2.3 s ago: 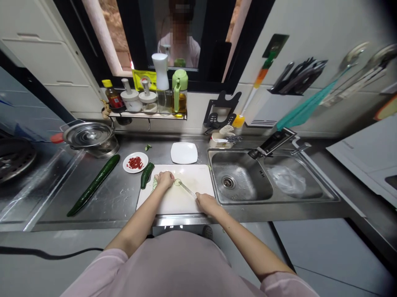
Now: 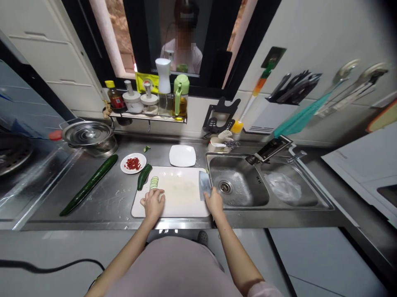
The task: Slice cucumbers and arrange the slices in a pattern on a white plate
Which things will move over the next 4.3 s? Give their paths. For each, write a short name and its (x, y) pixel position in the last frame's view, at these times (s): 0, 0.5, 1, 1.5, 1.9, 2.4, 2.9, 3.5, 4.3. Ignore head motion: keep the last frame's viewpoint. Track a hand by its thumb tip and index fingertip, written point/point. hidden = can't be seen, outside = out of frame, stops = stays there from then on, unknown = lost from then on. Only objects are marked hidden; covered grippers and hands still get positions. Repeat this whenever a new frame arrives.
white square plate: (182, 156) (182, 156) (182, 156) (183, 155) (183, 158) (177, 184) (176, 189) stops
left hand: (162, 195)/(164, 192) (170, 177)/(170, 174) (171, 161)/(170, 159) (171, 161)/(172, 160) (168, 165)/(169, 163) (159, 193)/(160, 192) (158, 198)/(159, 196) (158, 198)/(159, 195) (151, 197)/(149, 193)
right hand: (206, 192)/(211, 189) (206, 191)/(212, 190) (199, 160)/(200, 158) (197, 161)/(197, 159) (198, 164)/(197, 162) (195, 190)/(195, 187) (194, 194)/(194, 191) (194, 195)/(192, 191) (196, 192)/(197, 188)

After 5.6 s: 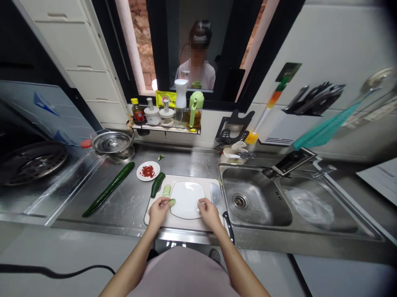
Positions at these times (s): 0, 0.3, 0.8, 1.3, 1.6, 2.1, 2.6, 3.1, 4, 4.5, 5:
thin cucumber slice: (172, 202) (179, 193) (166, 193) (156, 196) (166, 188) (178, 190) (178, 191) (179, 191) (182, 193) (187, 192) (187, 190)
left hand: (168, 202)/(169, 199) (178, 192)/(177, 189) (164, 193)/(162, 189) (156, 195)/(154, 190) (165, 190)/(164, 184) (178, 189)/(176, 187) (175, 189)/(176, 187) (178, 191)/(179, 190) (180, 195)/(179, 191) (187, 189)/(184, 184) (185, 185)/(186, 178)
right hand: (199, 204)/(198, 202) (190, 190)/(188, 189) (170, 192)/(171, 193) (167, 195)/(166, 196) (169, 186)/(168, 188) (179, 185)/(180, 188) (178, 186)/(180, 190) (180, 188)/(181, 192) (184, 189)/(185, 193) (189, 192)/(191, 196) (188, 188)/(189, 193)

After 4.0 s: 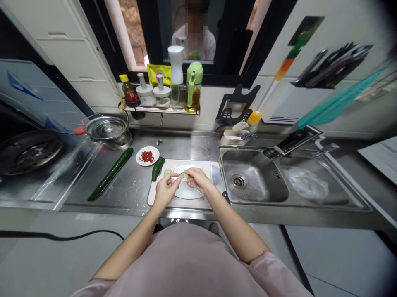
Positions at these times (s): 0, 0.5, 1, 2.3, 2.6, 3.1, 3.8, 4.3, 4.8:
thin cucumber slice: (183, 176) (188, 175) (188, 173) stops
left hand: (181, 178)/(180, 174) (188, 172)/(184, 167) (186, 168)/(187, 162) (187, 169)/(188, 166) (188, 169)/(188, 166) (187, 169)/(188, 166) (172, 170)/(172, 167) (161, 190)/(161, 187) (165, 186)/(163, 184)
right hand: (184, 172)/(186, 176) (189, 175)/(192, 179) (189, 171)/(190, 176) (192, 172)/(191, 172) (191, 173)/(190, 172) (191, 175)/(189, 173) (205, 172)/(204, 169) (211, 182)/(208, 179) (210, 186)/(207, 183)

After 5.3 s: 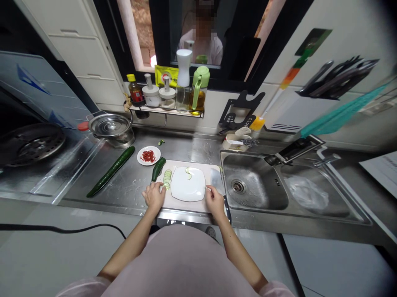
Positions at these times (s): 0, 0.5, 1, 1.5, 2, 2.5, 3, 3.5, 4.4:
thin cucumber slice: (166, 186) (172, 178) (183, 174) (188, 175) (189, 176) (190, 177) (192, 177) (192, 175) (189, 173)
left hand: (163, 186)/(163, 185) (171, 177)/(168, 177) (183, 175)/(181, 172) (186, 175)/(185, 174) (185, 175)/(185, 174) (184, 176)/(187, 175) (185, 177)/(187, 177) (189, 176)/(186, 165) (185, 174)/(185, 172)
right hand: (208, 190)/(206, 186) (206, 184)/(203, 182) (186, 173)/(185, 174) (188, 173)/(189, 176) (188, 173)/(189, 176) (191, 175)/(191, 178) (192, 174)/(192, 175) (193, 174)/(194, 175) (193, 170)/(192, 171)

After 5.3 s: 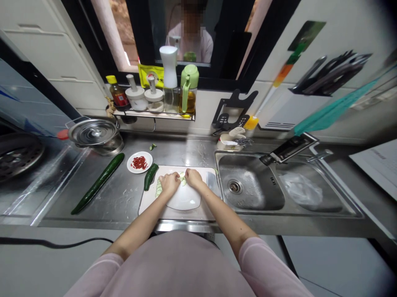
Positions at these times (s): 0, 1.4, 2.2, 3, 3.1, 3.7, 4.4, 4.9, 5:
thin cucumber slice: hidden hidden hidden (159, 194) (159, 194) (160, 194) (161, 188) (168, 192) (169, 191)
left hand: (177, 179)/(179, 177) (181, 178)/(180, 177) (178, 176)/(177, 175) (156, 197)/(153, 195) (157, 196)/(154, 195) (158, 196)/(157, 195) (159, 187)/(156, 185) (165, 189)/(165, 186) (165, 188)/(165, 185)
right hand: (187, 175)/(186, 175) (188, 177)/(191, 176) (188, 177)/(190, 178) (202, 192)/(203, 197) (201, 192)/(203, 197) (200, 196)/(202, 201) (189, 191)/(189, 194) (169, 186)/(169, 188) (169, 185)/(171, 188)

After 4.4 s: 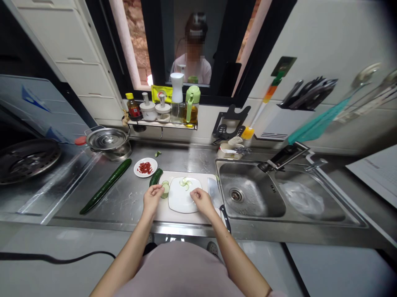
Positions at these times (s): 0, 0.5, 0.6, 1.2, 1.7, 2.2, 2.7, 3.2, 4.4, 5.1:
thin cucumber slice: (166, 189) (173, 191) (174, 190) (181, 186) (182, 187) (182, 190) (185, 192) (193, 196) (196, 194) (196, 195)
left hand: (164, 187)/(161, 187) (171, 188)/(170, 186) (170, 186)/(170, 185) (178, 185)/(178, 184) (178, 185)/(179, 185) (179, 187)/(178, 186) (183, 188)/(181, 183) (192, 192)/(188, 186) (193, 191)/(196, 187) (195, 191)/(194, 190)
right hand: (192, 192)/(192, 196) (174, 185)/(174, 188) (175, 184)/(176, 187) (181, 181)/(183, 184) (182, 183)/(183, 186) (184, 184)/(185, 187) (186, 188)/(186, 190) (194, 194)/(196, 197) (198, 194)/(200, 194) (199, 200)/(197, 196)

